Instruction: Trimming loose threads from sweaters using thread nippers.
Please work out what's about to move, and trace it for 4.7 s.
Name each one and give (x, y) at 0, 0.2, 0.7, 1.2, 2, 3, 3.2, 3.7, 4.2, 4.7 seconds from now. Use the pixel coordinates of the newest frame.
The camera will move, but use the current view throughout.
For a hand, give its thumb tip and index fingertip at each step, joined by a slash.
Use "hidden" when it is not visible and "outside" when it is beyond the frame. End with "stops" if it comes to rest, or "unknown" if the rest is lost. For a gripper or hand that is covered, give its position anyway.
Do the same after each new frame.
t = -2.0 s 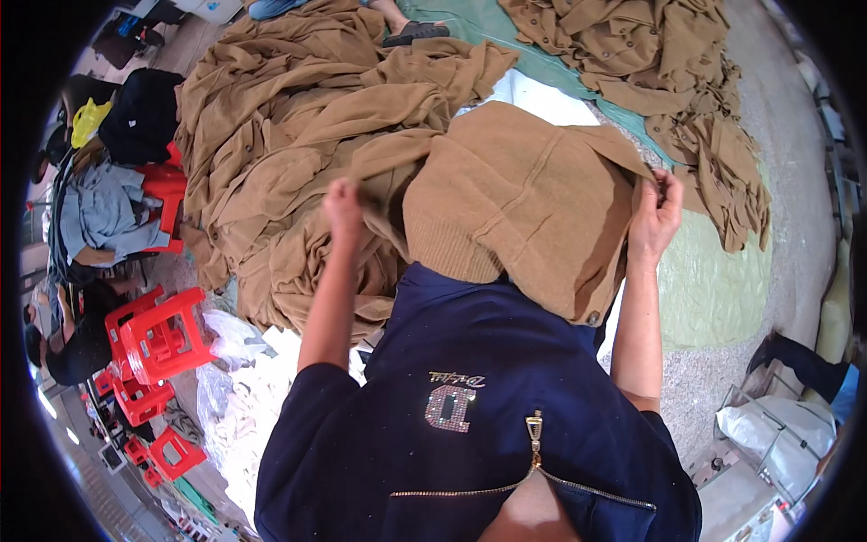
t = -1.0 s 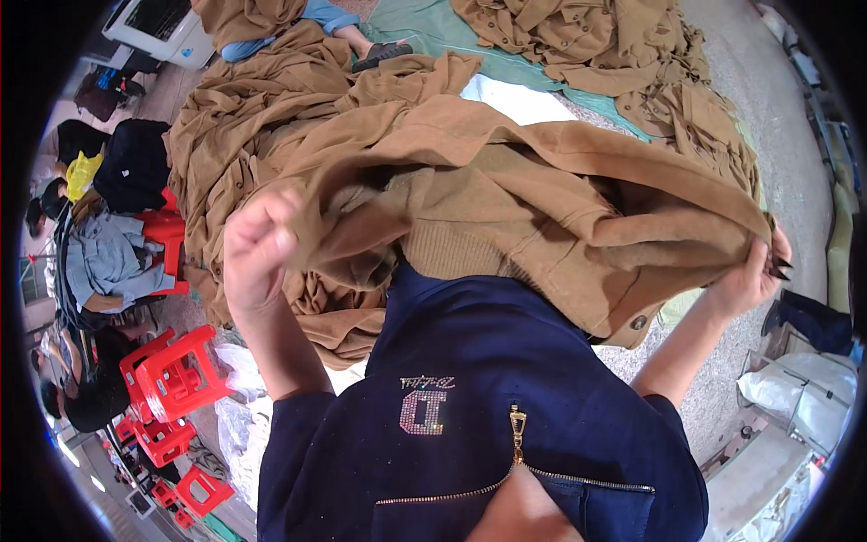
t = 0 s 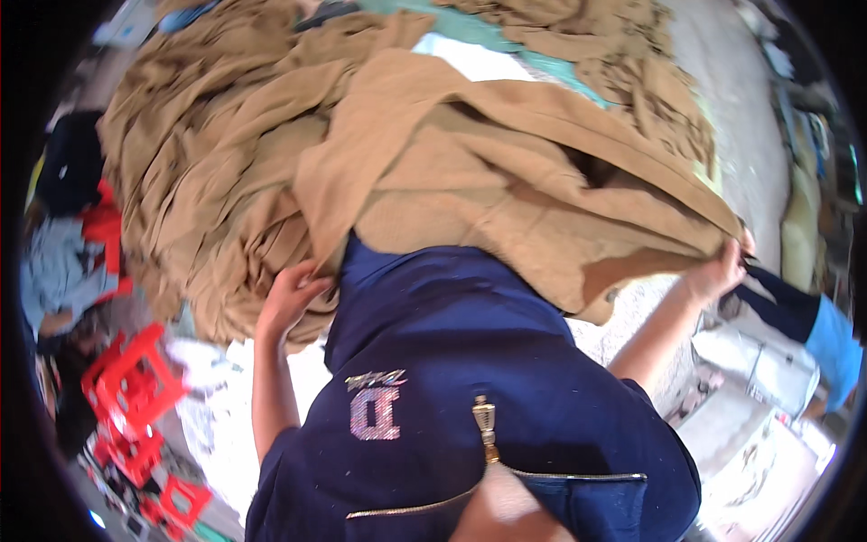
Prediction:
brown buttoned cardigan: (494, 183) (520, 179) (520, 216) (447, 161) (439, 126) (445, 126) (447, 126) (448, 132) (450, 152) (439, 167)
black thread nippers: (746, 259) (739, 261) (658, 209) (502, 146) (483, 203) (494, 163) (495, 168) (509, 156) (491, 148) (578, 166)
left hand: (327, 282)/(325, 276) (292, 262)/(292, 256) (538, 174)/(519, 158) (430, 134)/(433, 130) (437, 140)/(443, 132) (450, 165)/(439, 137) (447, 172)/(440, 142) (460, 174)/(436, 160) (437, 142)/(423, 139) (350, 210)/(344, 206)
right hand: (729, 240)/(740, 227) (725, 236)/(735, 226) (608, 226)/(598, 201) (495, 143)/(485, 126) (466, 167)/(468, 154) (470, 163)/(471, 146) (462, 163)/(468, 143) (475, 158)/(479, 149) (486, 163)/(488, 146) (563, 168)/(563, 156)

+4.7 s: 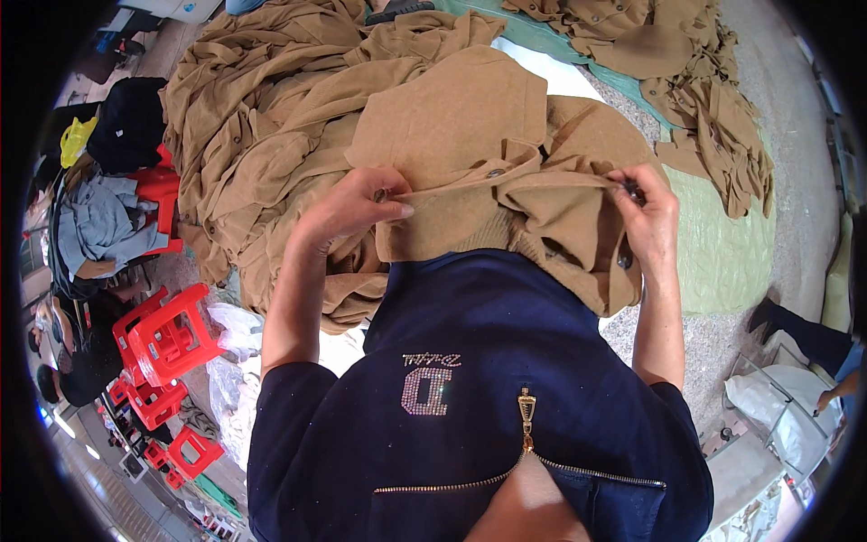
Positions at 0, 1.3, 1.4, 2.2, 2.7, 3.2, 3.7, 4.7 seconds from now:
brown buttoned cardigan: (499, 176) (477, 126) (476, 124) (554, 127) (556, 132) (539, 130) (533, 143) (540, 136)
black thread nippers: (633, 191) (588, 206) (597, 205) (581, 194) (578, 231) (580, 196) (584, 185) (592, 177)
left hand: (409, 207)/(403, 202) (546, 157)/(546, 173) (559, 157)/(556, 170) (561, 150)/(561, 148) (558, 154)/(561, 151) (543, 183)/(551, 151) (535, 184)/(528, 157) (547, 166)/(530, 164)
right hand: (617, 192)/(619, 180) (562, 194)/(570, 179) (567, 197)/(575, 182) (578, 180)/(574, 159) (575, 188)/(585, 174) (551, 178)/(565, 153) (560, 176)/(567, 170) (569, 166)/(576, 165)

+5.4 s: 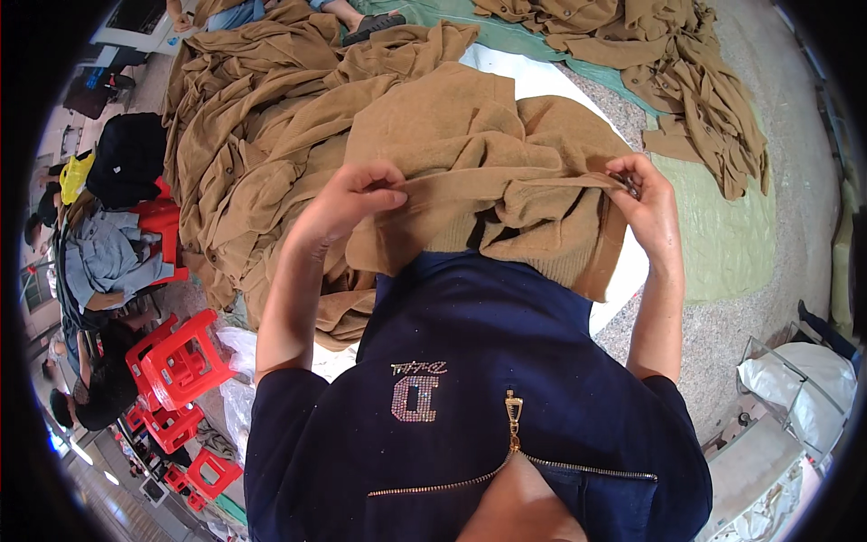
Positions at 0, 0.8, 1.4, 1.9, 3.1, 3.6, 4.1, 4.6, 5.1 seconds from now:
brown buttoned cardigan: (488, 176) (488, 138) (483, 140) (488, 142) (480, 170) (494, 159) (486, 151) stops
black thread nippers: (629, 182) (513, 223) (529, 205) (522, 198) (639, 229) (485, 267) (534, 251) (535, 222) (538, 207)
left hand: (402, 197)/(401, 194) (484, 193)/(481, 166) (476, 205)/(459, 179) (469, 170)/(459, 173) (390, 228)/(390, 215) (483, 153)/(486, 150) (500, 202)/(494, 187) (490, 223)/(483, 202) (491, 221)/(485, 199)
right hand: (613, 189)/(612, 169) (496, 196)/(502, 182) (489, 198)/(504, 193) (506, 186)/(506, 175) (593, 202)/(599, 192) (490, 238)/(479, 229) (524, 219)/(520, 205) (507, 220)/(508, 197) (510, 210)/(521, 197)

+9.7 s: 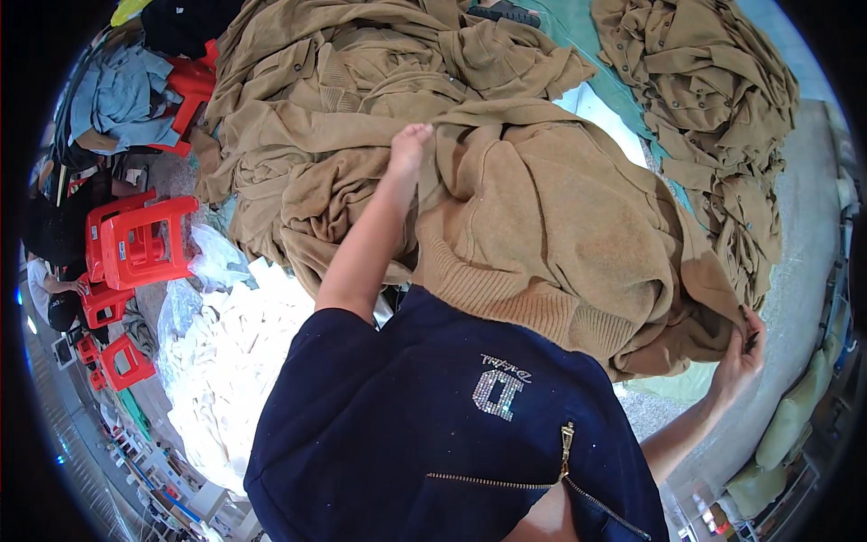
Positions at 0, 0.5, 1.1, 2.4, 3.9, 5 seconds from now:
brown buttoned cardigan: (562, 237) (551, 252) (557, 244) (580, 257) (569, 246) (565, 255)
black thread nippers: (749, 339) (619, 220) (630, 233) (604, 321) (605, 229) (633, 309)
left hand: (434, 125)/(435, 126) (561, 208)/(561, 197) (497, 158)/(496, 155) (573, 209)/(573, 201) (568, 235)/(563, 211) (448, 232)/(440, 225)
right hand: (736, 327)/(742, 311) (596, 227)/(584, 207) (613, 232)/(608, 205) (589, 280)/(605, 278) (570, 230)/(577, 223) (605, 321)/(608, 300)

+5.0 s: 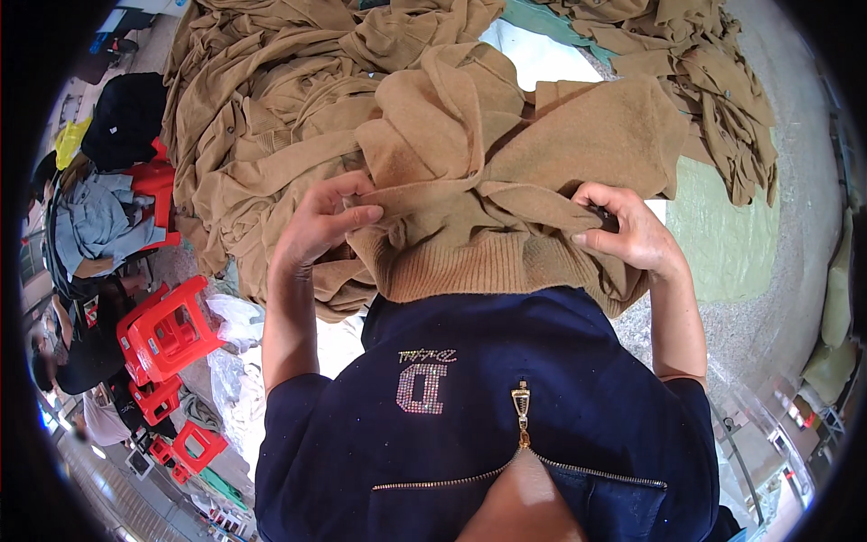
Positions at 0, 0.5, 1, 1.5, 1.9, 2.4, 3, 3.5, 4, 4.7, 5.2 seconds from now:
brown buttoned cardigan: (501, 190) (494, 182) (501, 151) (498, 153) (502, 161) (503, 181) (499, 187) (503, 192) (505, 194) (504, 189) (490, 194)
black thread nippers: (604, 218) (600, 257) (529, 217) (538, 182) (542, 181) (572, 169) (533, 190) (523, 177) (519, 176) (569, 193) (609, 186)
left hand: (379, 215)/(373, 213) (386, 179)/(377, 171) (501, 194)/(497, 161) (485, 184)/(477, 161) (492, 175)/(474, 168) (482, 179)/(493, 154) (475, 161)/(479, 151) (491, 168)/(492, 158) (487, 177)/(488, 161) (422, 198)/(418, 190) (362, 217)/(353, 210)
right hand: (574, 242)/(575, 219) (582, 206)/(578, 199) (510, 188)/(515, 175) (508, 177)/(518, 163) (516, 172)/(527, 165) (555, 152)/(555, 125) (532, 169)/(514, 182) (523, 192)/(531, 164) (518, 185)/(526, 169) (560, 206)/(565, 190) (589, 191)/(591, 180)

